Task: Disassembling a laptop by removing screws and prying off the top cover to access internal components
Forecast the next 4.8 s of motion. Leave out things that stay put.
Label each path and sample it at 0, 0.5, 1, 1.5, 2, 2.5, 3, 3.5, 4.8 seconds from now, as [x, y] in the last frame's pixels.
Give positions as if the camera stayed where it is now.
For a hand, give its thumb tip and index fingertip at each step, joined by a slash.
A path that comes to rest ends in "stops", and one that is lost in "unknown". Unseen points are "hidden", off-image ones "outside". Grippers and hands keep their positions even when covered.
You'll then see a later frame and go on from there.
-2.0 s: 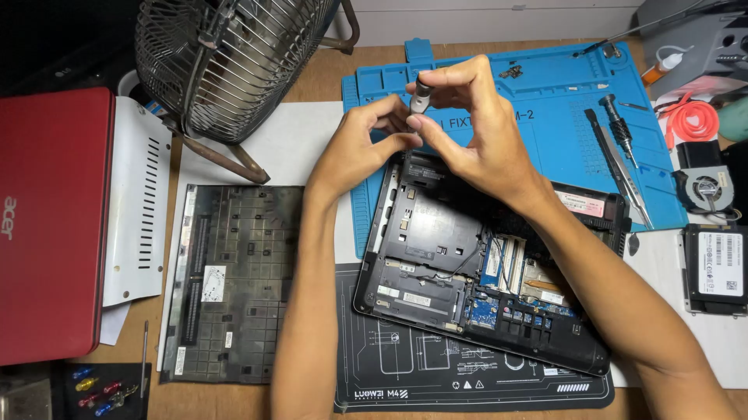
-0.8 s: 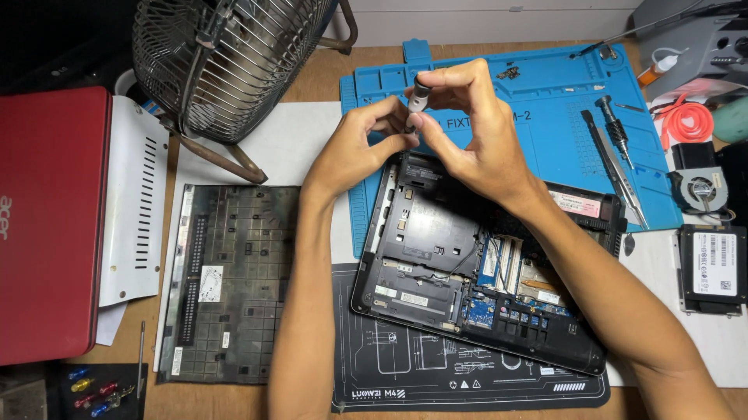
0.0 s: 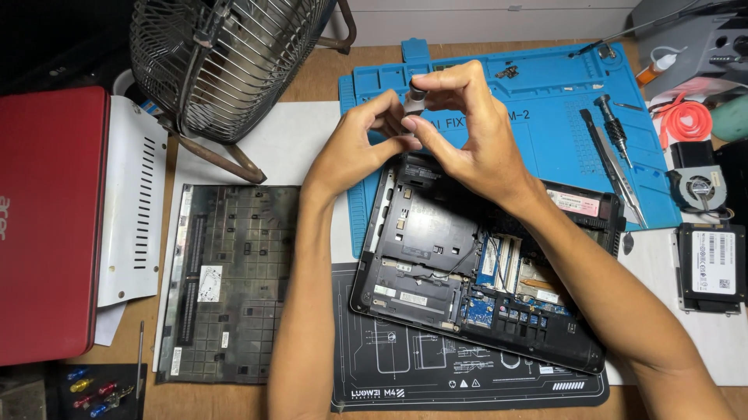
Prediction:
left hand: [421, 139]/[400, 133] [413, 136]/[417, 131] [408, 137]/[424, 126] [411, 136]/[423, 132] [408, 135]/[421, 133] [413, 137]/[421, 132] [416, 138]/[411, 136] [412, 138]/[422, 133] [419, 137]/[403, 136]

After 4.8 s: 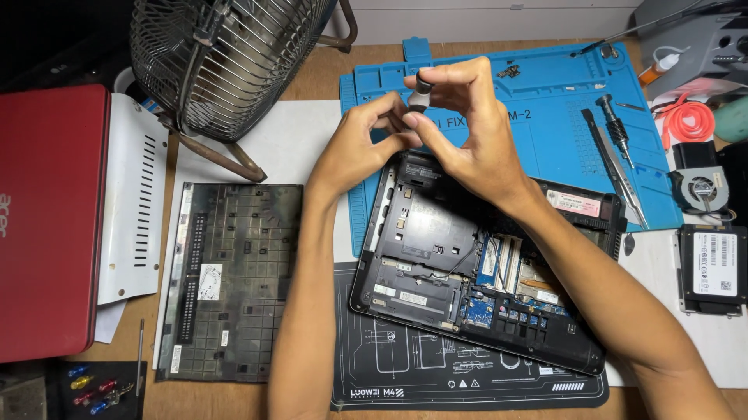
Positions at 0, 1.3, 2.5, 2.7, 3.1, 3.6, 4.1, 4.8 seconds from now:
left hand: [420, 136]/[403, 135] [411, 134]/[423, 129] [420, 135]/[409, 134] [424, 135]/[404, 132] [420, 138]/[403, 131] [405, 137]/[416, 138] [422, 137]/[401, 133] [423, 135]/[400, 130]

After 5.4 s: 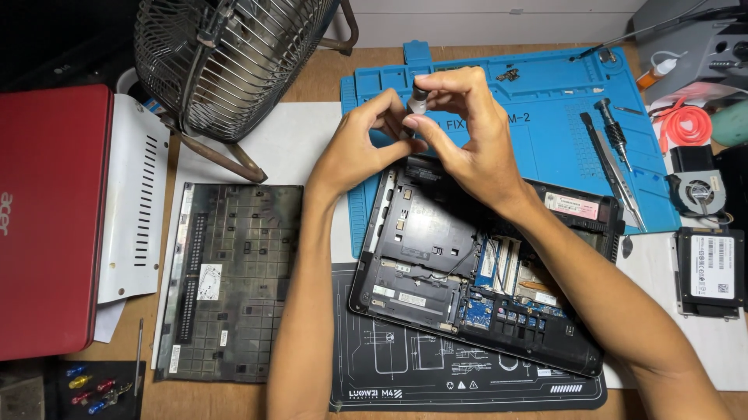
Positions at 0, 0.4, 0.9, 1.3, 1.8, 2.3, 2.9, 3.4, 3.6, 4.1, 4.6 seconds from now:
black and white screwdriver: [415, 113] [416, 112] [417, 114] [415, 109] [416, 113] [413, 115] [414, 107] [434, 98] [451, 82] [542, 39] [547, 76]
left hand: [424, 141]/[404, 132] [423, 143]/[399, 134] [422, 144]/[400, 134] [420, 139]/[402, 131] [420, 141]/[399, 136] [418, 139]/[399, 134] [428, 148]/[410, 129] [405, 153]/[404, 149] [412, 143]/[415, 143] [445, 98]/[456, 100] [433, 149]/[420, 152]
right hand: [409, 120]/[423, 79] [409, 122]/[428, 79] [408, 120]/[427, 81] [408, 122]/[423, 76] [407, 124]/[424, 84] [406, 127]/[421, 84] [415, 114]/[425, 70] [435, 104]/[465, 58] [455, 84]/[493, 38] [593, 18]/outside [555, 57]/[549, 90]

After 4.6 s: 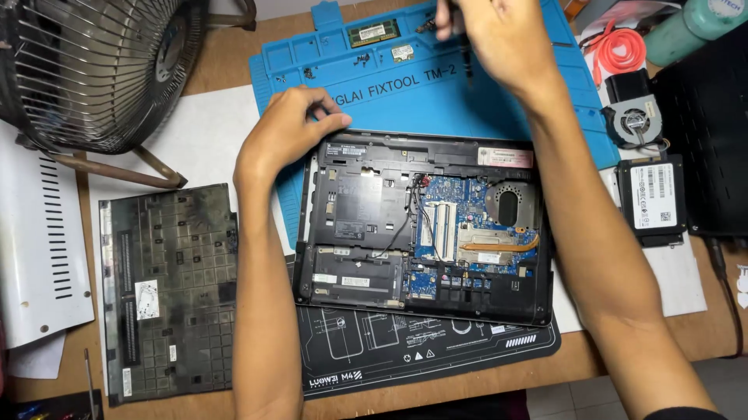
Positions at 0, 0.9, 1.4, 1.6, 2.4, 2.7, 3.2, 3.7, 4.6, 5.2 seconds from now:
black and white screwdriver: [445, 16] [442, 188] [433, 178] [437, 167] [430, 184] [430, 185] [529, 118] [568, 146] [556, 150] [628, 134]
left hand: [351, 119]/[339, 124] [407, 174]/[391, 137] [410, 178]/[390, 138] [410, 178]/[392, 139] [410, 176]/[387, 139] [410, 177]/[387, 141] [408, 171]/[388, 140] [392, 142]/[385, 137] [379, 134]/[368, 141] [350, 134]/[340, 136]
right hand: outside/[451, 33] [439, 197]/[434, 185] [425, 191]/[429, 180] [419, 178]/[427, 181] [422, 191]/[430, 184] [422, 193]/[431, 183] [488, 135]/[511, 144] [533, 146]/[565, 133] [535, 152]/[559, 157] [585, 155]/[569, 133]

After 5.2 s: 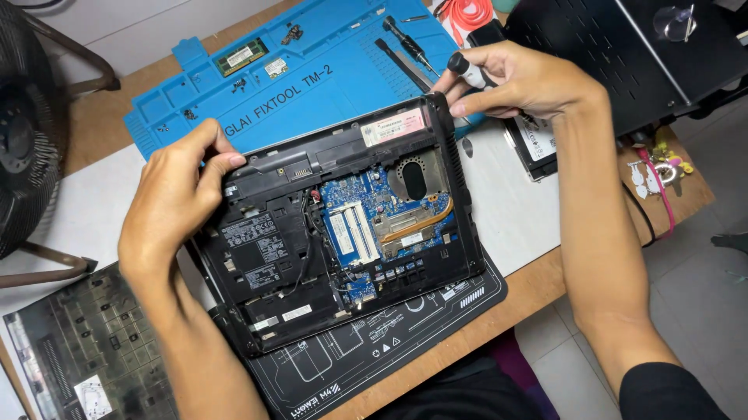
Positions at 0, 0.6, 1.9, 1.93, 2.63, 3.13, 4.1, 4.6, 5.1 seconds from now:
black and white screwdriver: [479, 79] [484, 38] [456, 30] [453, 34] [430, 58] [434, 55] hidden hidden [479, 73]
black laptop with exposed motherboard: [339, 226] [335, 223] [311, 212] [311, 211] [315, 182] [317, 178] [301, 162] stops
left hand: [235, 159]/[225, 165] [196, 181]/[179, 192] [159, 252]/[159, 210] [159, 249]/[159, 208] [154, 161]/[138, 122] [154, 150]/[125, 144] [141, 122]/[136, 107] [129, 127]/[131, 122] [131, 135]/[128, 124]
right hand: [452, 109]/[435, 94] [458, 106]/[437, 79] [438, 70]/[412, 45] [437, 73]/[410, 46] [416, 80]/[394, 62] [423, 76]/[396, 61] unknown

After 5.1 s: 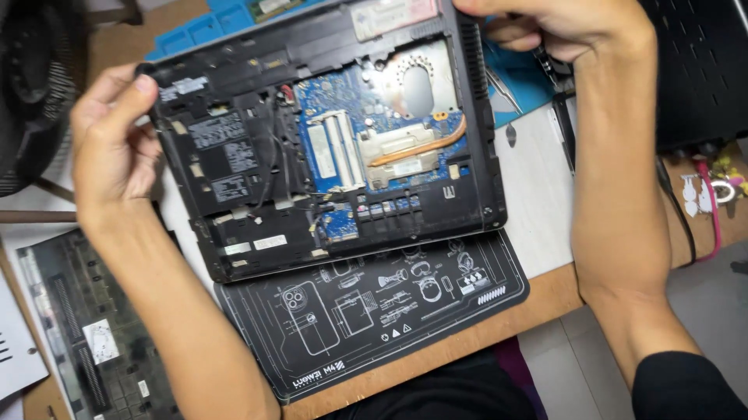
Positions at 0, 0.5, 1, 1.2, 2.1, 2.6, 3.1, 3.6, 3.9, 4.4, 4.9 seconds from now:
black and white screwdriver: [547, 58] [459, 29] [439, 41] [429, 52] outside outside outside [460, 12] [447, 24] stops
black laptop with exposed motherboard: [327, 138] [329, 157] [334, 179] [333, 183] [334, 187] [344, 183] [336, 182] stops
left hand: [151, 84]/[148, 71] [162, 110]/[145, 105] [183, 157]/[184, 134] [205, 141]/[204, 156] [231, 140]/[218, 146] [255, 136]/[247, 118] [276, 123]/[284, 108] [315, 152]/[309, 145] [304, 142]/[306, 141] [298, 123]/[296, 128] [281, 112]/[279, 96]
right hand: [459, 5]/[495, 5] [434, 25]/[459, 26] [422, 44]/[439, 42] [403, 50]/[426, 59] outside [476, 13]/outside [460, 12]/outside outside outside [418, 5]/[426, 26] [388, 327]/[364, 303]

